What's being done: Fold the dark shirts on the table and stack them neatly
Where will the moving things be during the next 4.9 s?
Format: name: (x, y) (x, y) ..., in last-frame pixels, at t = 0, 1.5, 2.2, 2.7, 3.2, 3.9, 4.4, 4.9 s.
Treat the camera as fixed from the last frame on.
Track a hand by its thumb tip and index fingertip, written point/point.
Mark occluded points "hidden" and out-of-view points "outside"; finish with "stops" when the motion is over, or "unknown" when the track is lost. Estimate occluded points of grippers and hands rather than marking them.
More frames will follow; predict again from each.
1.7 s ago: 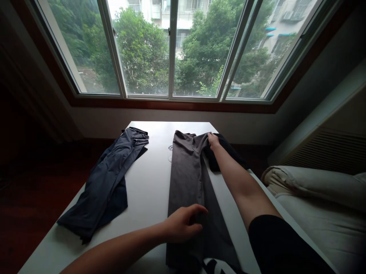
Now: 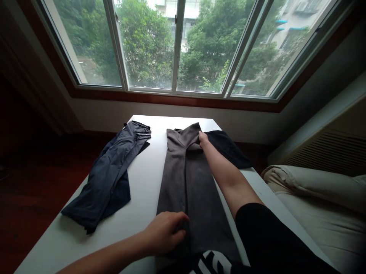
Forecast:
gray T-shirt: (189, 183) (185, 178) (190, 176) (199, 178) (199, 181) (196, 182) stops
left hand: (183, 235)/(192, 225) (175, 133)/(173, 130) (183, 207)/(191, 208) (228, 234)/(235, 232) (235, 257)/(242, 241) (223, 256)/(233, 242) unknown

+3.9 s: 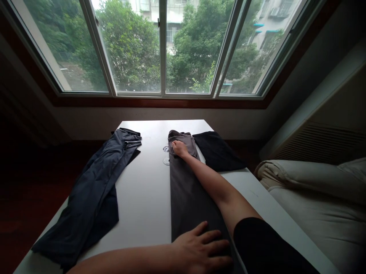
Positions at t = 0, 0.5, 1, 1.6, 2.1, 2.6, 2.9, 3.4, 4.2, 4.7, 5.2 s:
right hand: (173, 143)/(172, 145) (170, 140)/(171, 136) (174, 144)/(175, 138) (184, 162)/(183, 155) (210, 208)/(201, 196) unknown

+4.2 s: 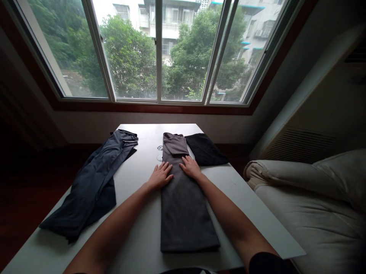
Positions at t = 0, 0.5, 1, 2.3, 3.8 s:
right hand: (180, 164)/(182, 157) (176, 167)/(176, 160) (170, 175)/(168, 164) (167, 175)/(165, 165) (183, 182)/(179, 175)

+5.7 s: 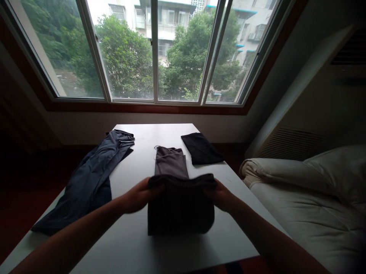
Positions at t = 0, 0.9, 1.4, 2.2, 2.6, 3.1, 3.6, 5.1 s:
gray T-shirt: (178, 194) (174, 174) (173, 170) (174, 169) (181, 168) (193, 131) (207, 140) (205, 142)
navy polo shirt with white trim: (89, 177) (89, 177) (89, 177) (89, 177) (89, 177) (89, 177) (89, 177) (110, 158)
left hand: (164, 185)/(165, 193) (164, 161)/(162, 155) (163, 187)/(161, 171) (160, 184)/(155, 177) (158, 170)/(162, 167) (183, 98)/(183, 99) (204, 151)/(204, 148) (138, 153)/(138, 154)

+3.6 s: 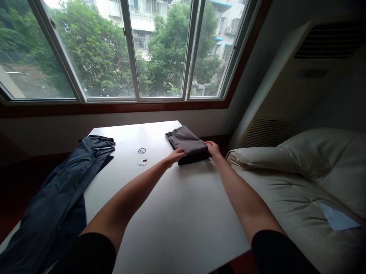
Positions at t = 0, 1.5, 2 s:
navy polo shirt with white trim: (62, 189) (71, 179) (125, 189)
left hand: (186, 153)/(187, 149) (114, 164)/(115, 165) (121, 167)/(122, 168)
right hand: (207, 142)/(204, 143) (153, 162)/(150, 162) (158, 161)/(154, 157)

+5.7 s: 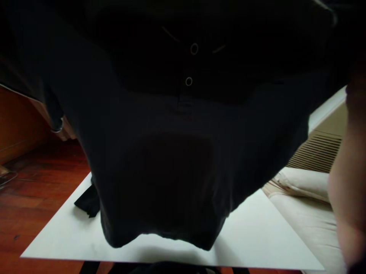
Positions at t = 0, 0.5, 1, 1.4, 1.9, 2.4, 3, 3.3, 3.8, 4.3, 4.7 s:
navy polo shirt with white trim: hidden hidden (170, 168) (171, 172) (171, 171) (169, 170) (170, 177) (170, 179) (171, 177) (166, 179) (165, 177)

